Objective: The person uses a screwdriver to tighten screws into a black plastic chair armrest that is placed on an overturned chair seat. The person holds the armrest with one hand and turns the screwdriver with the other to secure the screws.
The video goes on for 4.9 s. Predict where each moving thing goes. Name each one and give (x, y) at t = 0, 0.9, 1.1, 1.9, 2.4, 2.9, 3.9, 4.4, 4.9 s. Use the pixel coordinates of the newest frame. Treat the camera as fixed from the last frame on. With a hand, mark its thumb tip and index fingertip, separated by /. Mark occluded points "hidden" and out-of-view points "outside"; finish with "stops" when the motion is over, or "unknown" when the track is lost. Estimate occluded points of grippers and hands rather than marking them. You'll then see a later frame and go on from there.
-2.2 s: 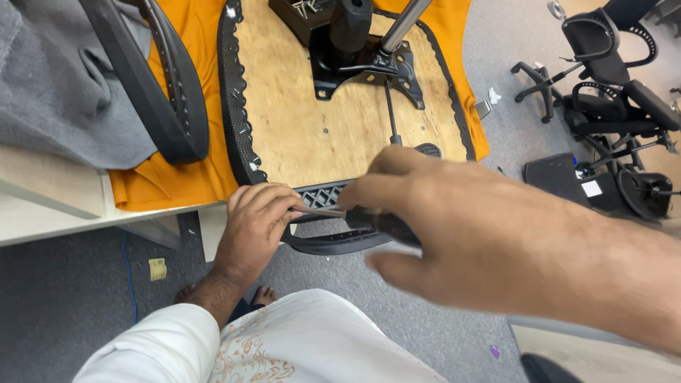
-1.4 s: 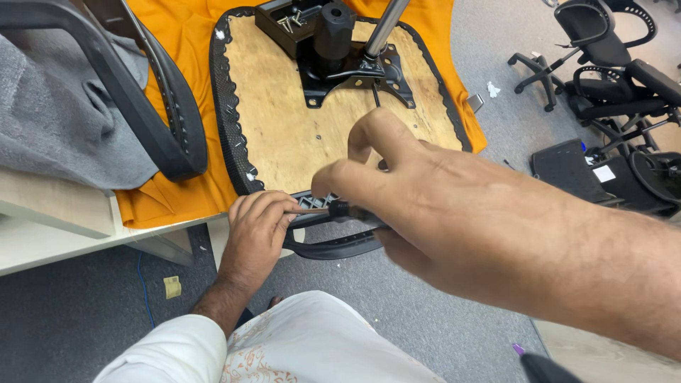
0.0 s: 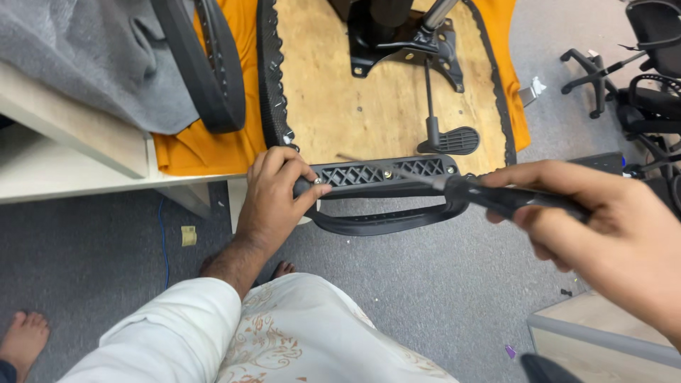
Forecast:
black-handled screwdriver: (463, 190) (475, 202) (453, 203) (412, 215) (390, 215) (396, 217) (415, 203) (401, 204) (410, 194)
left hand: (326, 190)/(311, 179) (325, 182)/(311, 163) (287, 154)/(264, 145) (303, 164)/(257, 156) (306, 166)/(265, 154) (313, 166)/(270, 156) (291, 161)/(268, 157) (282, 162)/(268, 162) (369, 205)/(371, 175)
right hand: (521, 215)/(489, 179) (505, 234)/(508, 211) (487, 239)/(489, 214) (451, 254)/(437, 215) (435, 249)/(405, 210) (435, 255)/(413, 213) (447, 219)/(439, 206) (444, 194)/(454, 217) (451, 182)/(455, 208)

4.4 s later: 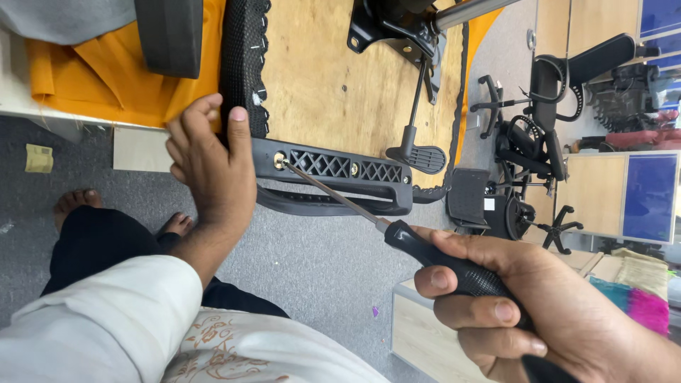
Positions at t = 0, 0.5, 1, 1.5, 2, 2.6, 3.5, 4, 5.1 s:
black-handled screwdriver: (399, 235) (408, 224) (410, 229) (400, 247) (431, 190) (426, 183) (417, 192) (422, 183) (425, 174)
left hand: (241, 114)/(217, 104) (354, 219)/(371, 188) (293, 123)/(293, 116) (259, 117)/(270, 117) (290, 152)/(302, 136) (326, 171)/(329, 162) (298, 180)/(267, 101) (314, 181)/(304, 143) (315, 164)/(309, 156)
right hand: (452, 242)/(461, 277) (459, 229)/(460, 263) (454, 286)/(423, 222) (422, 289)/(413, 238) (474, 200)/(451, 198) (470, 224)/(447, 177) (456, 235)/(417, 181) (478, 178)/(451, 181) (490, 205)/(464, 154)

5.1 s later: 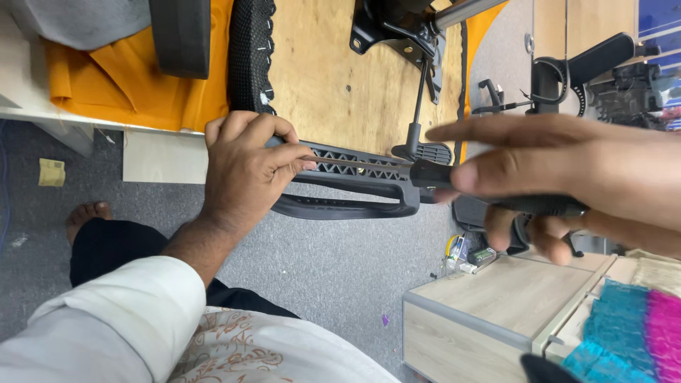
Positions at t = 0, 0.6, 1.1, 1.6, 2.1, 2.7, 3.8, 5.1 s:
black-handled screwdriver: (424, 173) (415, 181) (409, 207) (409, 202) (413, 190) (409, 187) (400, 190) (411, 194)
left hand: (317, 167)/(310, 160) (314, 172)/(301, 161) (314, 173)/(306, 144) (312, 167)/(305, 159) (308, 169)/(305, 156) (306, 162)/(303, 152) (307, 182)/(299, 138) (267, 160)/(279, 171)
right hand: (485, 200)/(459, 156) (454, 184)/(449, 187) (443, 232)/(425, 208) (462, 236)/(420, 193) (446, 208)/(436, 181) (450, 177)/(442, 196) (445, 224)/(430, 193) (455, 232)/(424, 182)

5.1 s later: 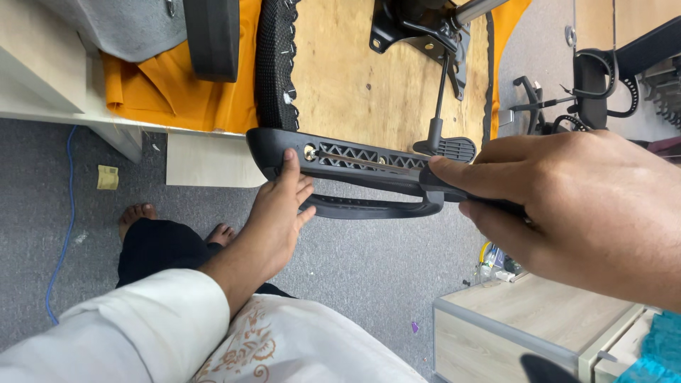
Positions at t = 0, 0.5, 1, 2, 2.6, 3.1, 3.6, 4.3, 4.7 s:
black-handled screwdriver: (430, 176) (421, 168) (441, 166) (437, 190) (409, 196) (426, 213) (407, 220) (353, 231) (353, 228)
left hand: (293, 158)/(305, 170) (291, 149)/(298, 163) (292, 146)/(301, 160) (294, 150)/(304, 167) (295, 147)/(299, 170) (304, 147)/(298, 149) (305, 191)/(308, 110) (304, 173)/(274, 51) (301, 172)/(275, 58)
right hand: (478, 210)/(443, 164) (450, 192)/(432, 163) (479, 198)/(428, 139) (455, 221)/(421, 163) (442, 235)/(416, 208) (435, 235)/(423, 204) (422, 247)/(398, 210) (337, 242)/(331, 243) (328, 237)/(333, 247)

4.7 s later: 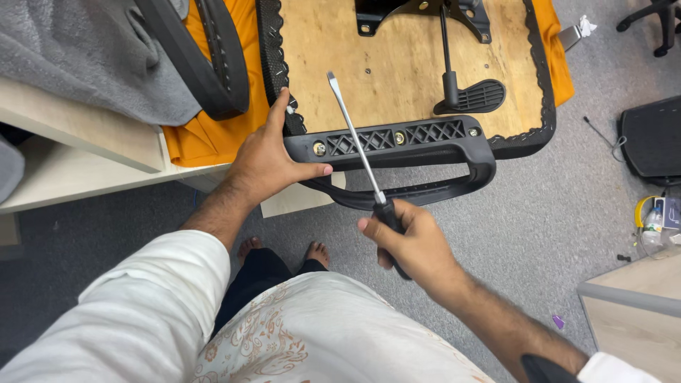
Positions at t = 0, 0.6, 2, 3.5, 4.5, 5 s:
black-handled screwdriver: (384, 211) (384, 202) (420, 160) (372, 143) (384, 156) (403, 142)
left hand: (328, 174)/(279, 88) (322, 165)/(283, 109) (325, 162)/(325, 146) (333, 169)/(333, 155) (342, 173)/(338, 157) (343, 177)/(332, 141)
right hand: (360, 223)/(372, 233) (386, 221)/(380, 218) (464, 181)/(448, 153) (430, 143)/(395, 143) (459, 173)/(396, 148) (418, 155)/(425, 135)

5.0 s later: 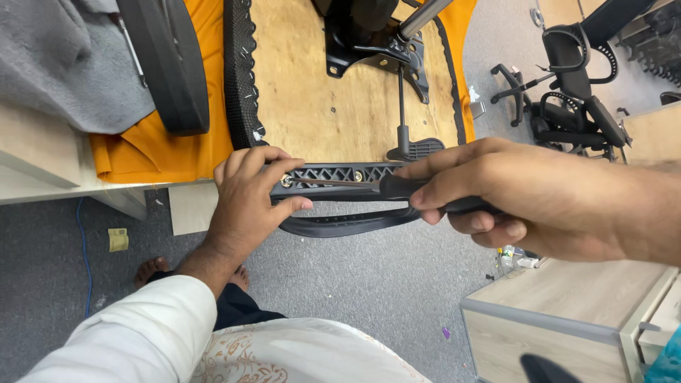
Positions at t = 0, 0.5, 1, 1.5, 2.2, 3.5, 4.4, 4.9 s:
black-handled screwdriver: (392, 187) (371, 192) (367, 165) (393, 178) (379, 187) (376, 187) (377, 178) (401, 206)
left hand: (310, 206)/(301, 168) (311, 209)/(293, 160) (311, 204)/(291, 160) (306, 198)/(298, 176) (308, 206)/(297, 164) (307, 189)/(303, 185) (302, 191)/(300, 181) (299, 212)/(268, 149)
right hand: (413, 205)/(406, 181) (435, 218)/(375, 190) (409, 179)/(390, 164) (417, 163)/(408, 164) (417, 200)/(403, 176) (442, 211)/(376, 172) (420, 201)/(371, 167) (450, 228)/(424, 200)

